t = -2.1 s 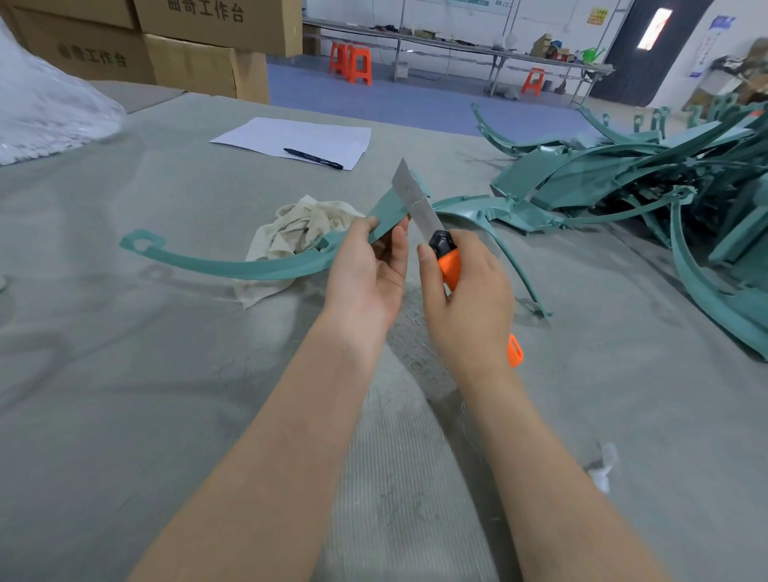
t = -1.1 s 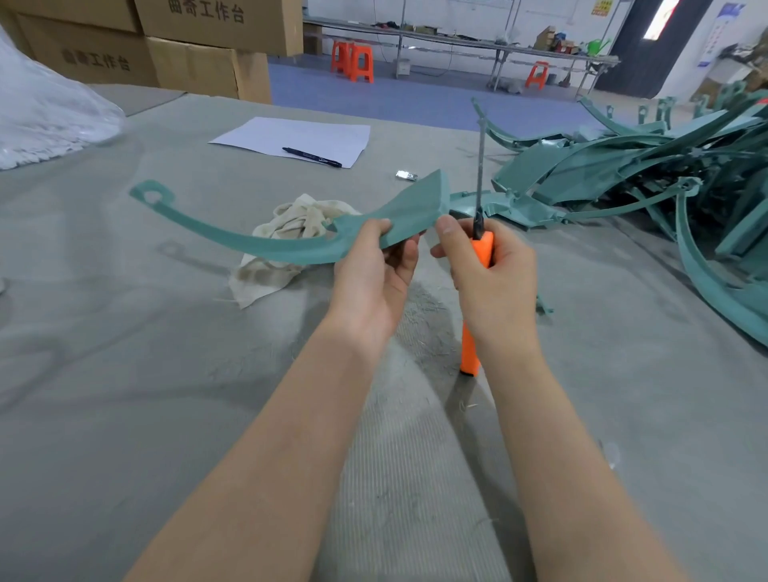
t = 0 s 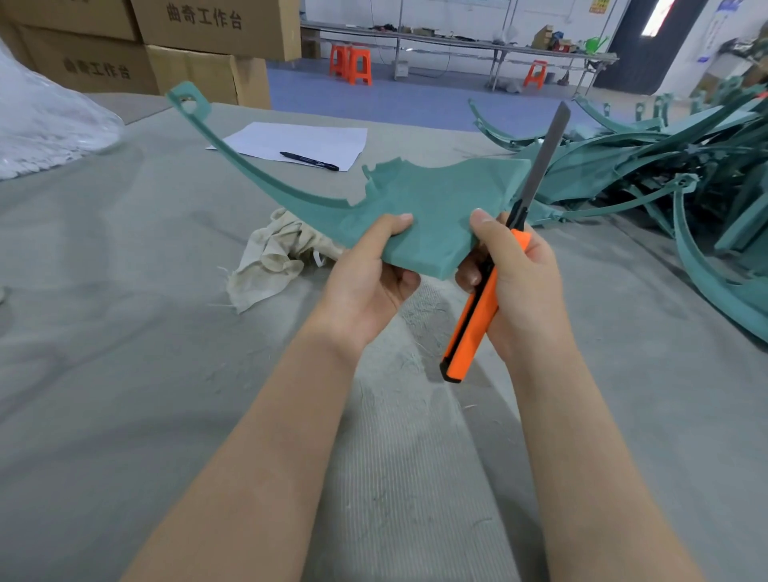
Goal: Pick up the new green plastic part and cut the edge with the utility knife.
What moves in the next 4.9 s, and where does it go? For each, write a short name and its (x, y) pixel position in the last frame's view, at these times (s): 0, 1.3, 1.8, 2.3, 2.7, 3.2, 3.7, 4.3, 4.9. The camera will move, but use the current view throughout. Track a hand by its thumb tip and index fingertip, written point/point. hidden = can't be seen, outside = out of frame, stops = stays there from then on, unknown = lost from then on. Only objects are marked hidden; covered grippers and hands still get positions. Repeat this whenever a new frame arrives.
green plastic part with long curved arm: (420, 210) hidden (418, 190) (408, 230) (417, 225) (413, 234) (393, 213) (379, 175) (378, 180)
orange utility knife: (498, 264) (430, 291) (436, 284) (502, 251) (449, 281) (513, 251) (524, 263) (473, 309) (453, 311)
right hand: (470, 215)/(473, 231) (368, 291)/(414, 299) (373, 277)/(432, 283) (460, 220)/(493, 265) (388, 267)/(444, 291) (473, 212)/(508, 263) (487, 231)/(512, 235) (451, 256)/(445, 276) (435, 249)/(411, 296)

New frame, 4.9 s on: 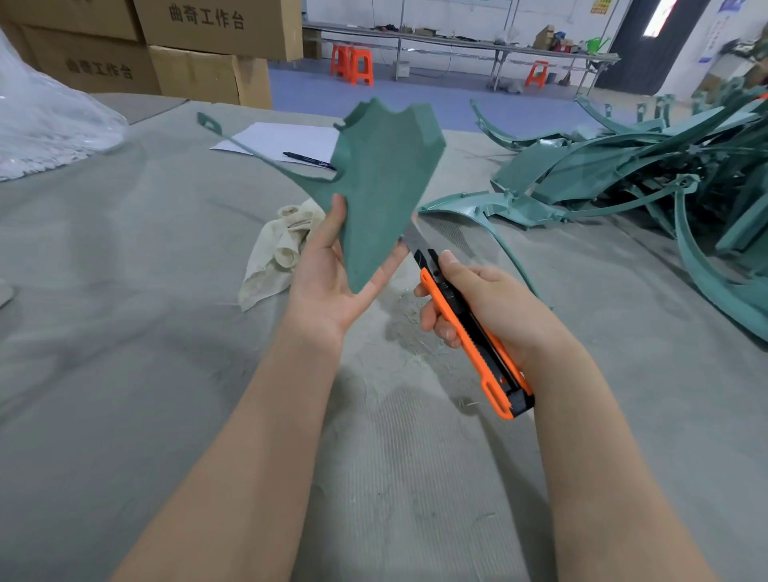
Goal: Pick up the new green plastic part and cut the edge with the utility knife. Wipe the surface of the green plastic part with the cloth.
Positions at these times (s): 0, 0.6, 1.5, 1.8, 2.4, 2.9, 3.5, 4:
green plastic part with long curved arm: (382, 180) (401, 190) (303, 163) (209, 144) (256, 160) (391, 167) (332, 176) (350, 207)
orange utility knife: (456, 310) (466, 301) (463, 341) (463, 340) (464, 336) (464, 336) (464, 336) (493, 262)
off-white cloth: (282, 246) (282, 246) (282, 246) (282, 246) (341, 113) (414, 283) (371, 281) (285, 255)
left hand: (353, 197)/(383, 194) (375, 207)/(394, 212) (286, 195)/(297, 189) (241, 188)/(252, 177) (258, 200)/(260, 200) (345, 184)/(377, 184) (294, 190)/(313, 180) (311, 180)/(323, 190)
right hand: (438, 249)/(414, 295) (461, 242)/(430, 280) (454, 288)/(463, 320) (390, 238)/(404, 224) (401, 116)/(399, 124) (401, 204)/(401, 221) (418, 232)/(423, 242) (494, 217)/(480, 248)

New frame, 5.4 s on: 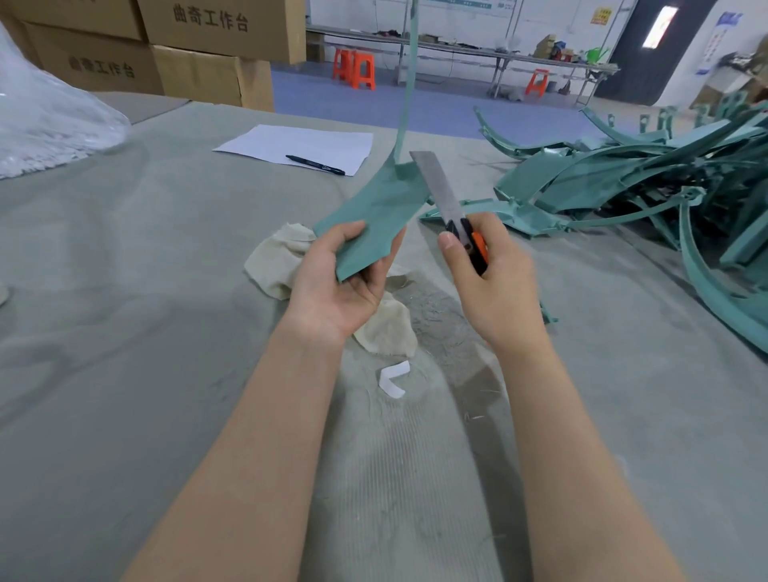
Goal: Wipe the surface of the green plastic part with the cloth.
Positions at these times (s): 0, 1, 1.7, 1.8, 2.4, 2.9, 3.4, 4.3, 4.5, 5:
green plastic part with long curved arm: (382, 210) (394, 220) (388, 221) (386, 219) (379, 197) (378, 203) (394, 210) (397, 213) (395, 214) (378, 208)
orange utility knife: (473, 246) (490, 251) (475, 256) (468, 257) (427, 276) (474, 243) (493, 248) (487, 254) (484, 256) (457, 262)
left hand: (374, 224)/(381, 214) (379, 236)/(382, 232) (377, 238)/(380, 232) (375, 237)/(378, 231) (361, 227)/(363, 225) (365, 221)/(369, 215) (376, 226)/(379, 220) (374, 234)/(379, 227) (373, 235)/(376, 229) (366, 228)/(371, 223)
right hand: (445, 231)/(454, 240) (472, 220)/(476, 264) (449, 224)/(460, 267) (443, 228)/(452, 267) (402, 247)/(412, 288) (450, 209)/(445, 249) (474, 208)/(469, 241) (463, 218)/(463, 250) (457, 219)/(460, 254) (425, 233)/(430, 266)

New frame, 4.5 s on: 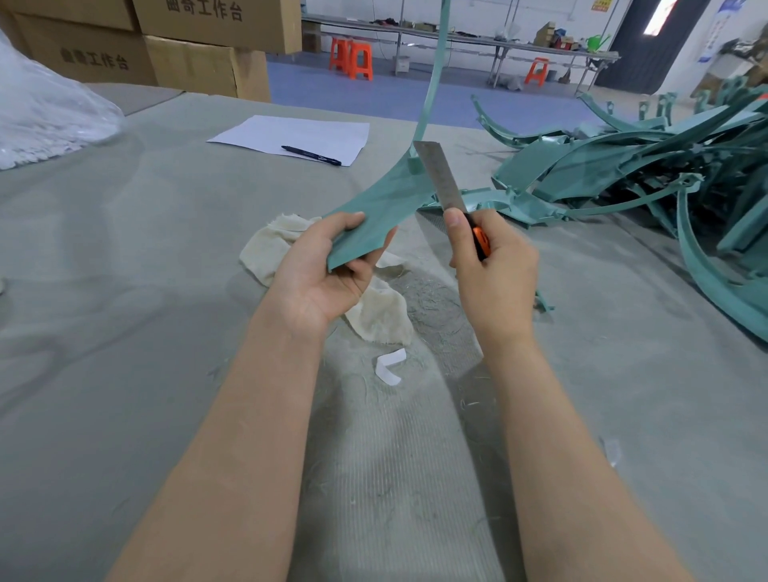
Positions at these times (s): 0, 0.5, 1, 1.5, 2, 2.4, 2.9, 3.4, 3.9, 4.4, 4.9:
green plastic part with long curved arm: (390, 202) (373, 195) (374, 179) (374, 169) (369, 163) (360, 166) (360, 165) (380, 176) (383, 178) (391, 166) (391, 166)
orange utility knife: (478, 240) (451, 247) (423, 259) (425, 251) (422, 248) (404, 258) (413, 252) (434, 240) (425, 244) (409, 262) (414, 256)
left hand: (368, 222)/(370, 217) (361, 215)/(366, 211) (355, 211)/(359, 211) (351, 210)/(360, 200) (355, 207)/(357, 203) (354, 204)/(362, 190) (348, 204)/(360, 191) (360, 202)/(374, 202) (363, 202)/(377, 202) (359, 205)/(368, 203) (361, 207)/(370, 207)
right hand: (451, 205)/(455, 240) (419, 220)/(425, 254) (395, 238)/(402, 273) (387, 223)/(395, 256) (391, 221)/(402, 256) (370, 237)/(381, 264) (374, 227)/(383, 259) (426, 198)/(419, 246) (411, 205)/(413, 252) (394, 217)/(396, 267) (402, 206)/(398, 257)

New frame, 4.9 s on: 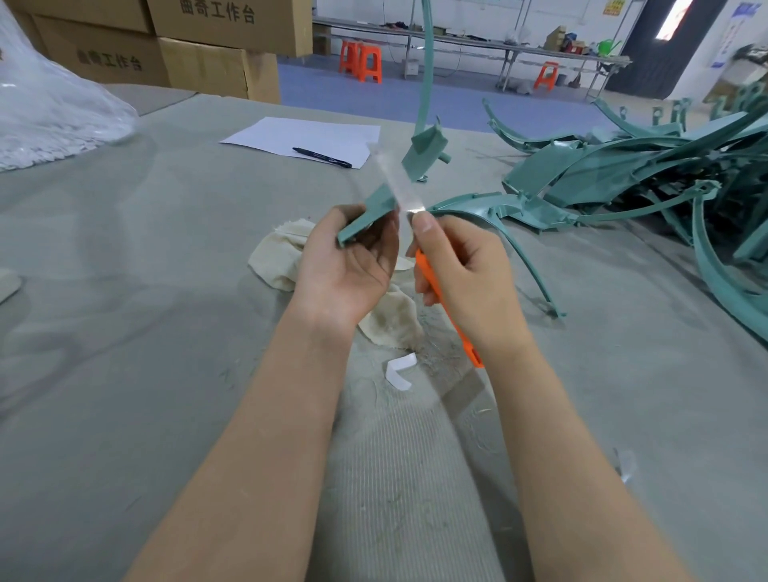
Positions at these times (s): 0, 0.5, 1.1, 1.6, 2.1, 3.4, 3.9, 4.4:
green plastic part with long curved arm: (408, 172) (394, 184) (393, 181) (381, 176) (377, 181) (384, 196) (403, 193) (382, 194)
orange utility knife: (430, 262) (453, 243) (453, 244) (409, 265) (448, 246) (439, 252) (432, 255) (447, 248)
left hand: (376, 211)/(387, 213) (372, 203)/(384, 203) (377, 201)/(389, 197) (370, 199)/(385, 188) (368, 200)/(380, 192) (363, 189)/(372, 207) (371, 201)/(375, 217) (366, 199)/(365, 206)
right hand: (418, 212)/(413, 262) (421, 210)/(431, 250) (423, 207)/(434, 257) (368, 244)/(400, 278) (415, 214)/(434, 262) (401, 227)/(421, 263) (391, 228)/(410, 267) (411, 216)/(429, 261)

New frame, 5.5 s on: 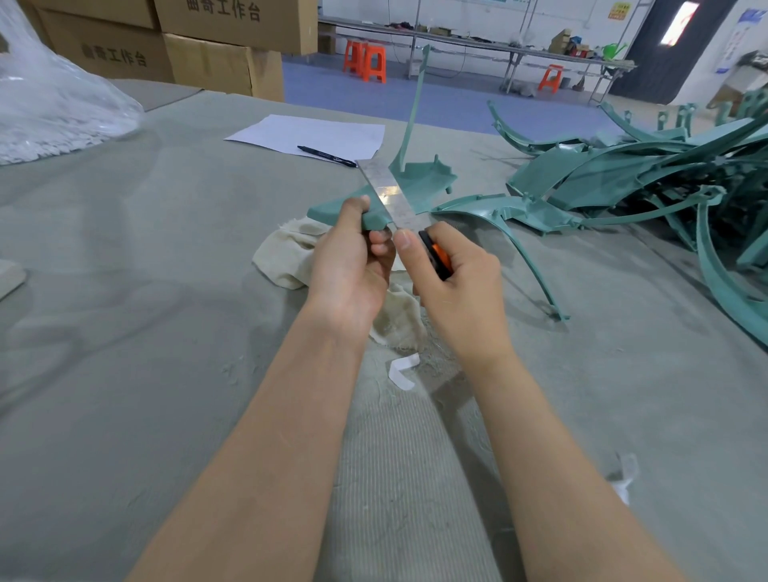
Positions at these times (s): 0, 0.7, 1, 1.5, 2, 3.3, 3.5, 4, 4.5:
green plastic part with long curved arm: (406, 190) (392, 193) (388, 201) (412, 199) (307, 159) (367, 114) (420, 141) (442, 196) (428, 221)
orange utility knife: (437, 254) (418, 263) (453, 252) (438, 258) (495, 266) (523, 334) stops
off-white cloth: (292, 258) (292, 258) (292, 258) (292, 258) (292, 258) (391, 172) (470, 165) (549, 198) (476, 203)
left hand: (372, 202)/(368, 216) (374, 200)/(376, 214) (373, 201)/(366, 211) (375, 207)/(369, 219) (314, 175)/(327, 177) (407, 196)/(418, 180) (435, 203)/(459, 202) (414, 199)/(420, 180) (418, 186)/(443, 193)
right hand: (399, 228)/(424, 271) (377, 242)/(401, 277) (417, 222)/(433, 261) (396, 236)/(431, 275) (470, 247)/(473, 258) (416, 205)/(421, 142) (478, 201)/(489, 166) (581, 207)/(593, 167) (476, 218)/(480, 185)

